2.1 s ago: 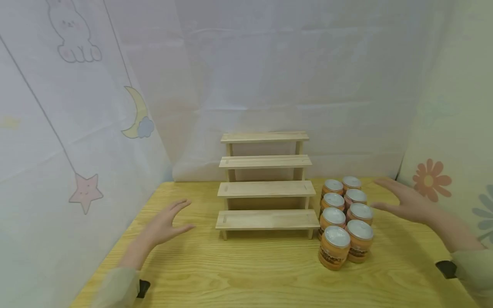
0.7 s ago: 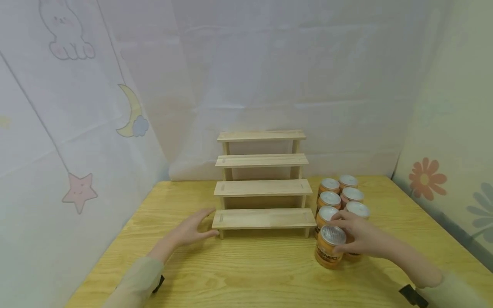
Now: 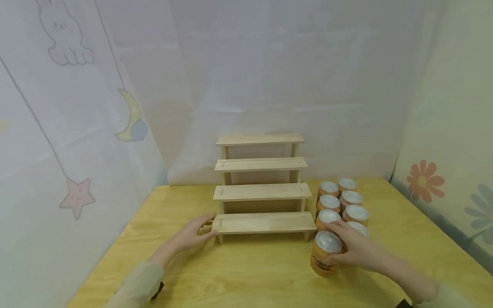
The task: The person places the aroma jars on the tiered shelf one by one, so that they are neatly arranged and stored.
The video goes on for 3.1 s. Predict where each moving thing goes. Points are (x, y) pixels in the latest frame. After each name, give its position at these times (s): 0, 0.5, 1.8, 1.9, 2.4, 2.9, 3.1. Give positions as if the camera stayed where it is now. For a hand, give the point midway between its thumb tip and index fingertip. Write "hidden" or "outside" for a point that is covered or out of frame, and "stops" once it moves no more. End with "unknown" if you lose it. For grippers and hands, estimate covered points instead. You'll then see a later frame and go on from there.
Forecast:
orange aroma jar: (326, 253) (325, 253) (317, 206) (315, 199) (301, 164) (284, 145) hidden
right hand: (316, 242) (314, 244) (310, 194) (308, 186) (295, 150) (278, 131) unknown

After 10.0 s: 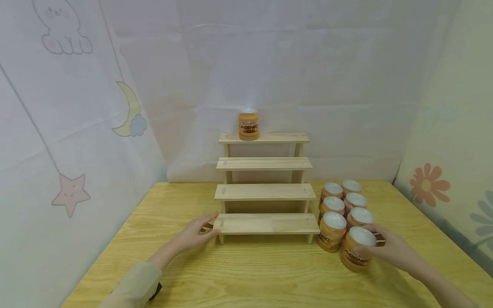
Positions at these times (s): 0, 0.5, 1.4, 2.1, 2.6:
orange aroma jar: (357, 250) (359, 236) (345, 190) (319, 142) (300, 127)
right hand: (354, 237) (354, 221) (341, 176) (317, 123) (296, 112)

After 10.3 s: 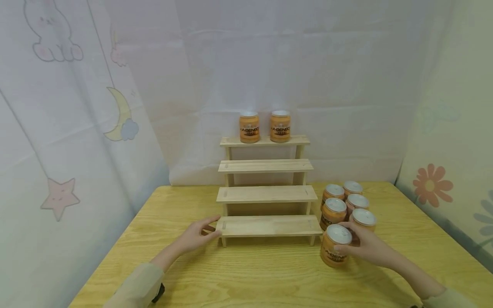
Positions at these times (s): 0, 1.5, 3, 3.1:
orange aroma jar: (336, 246) (305, 188) (256, 153) (255, 155)
right hand: (329, 237) (300, 177) (249, 140) (248, 141)

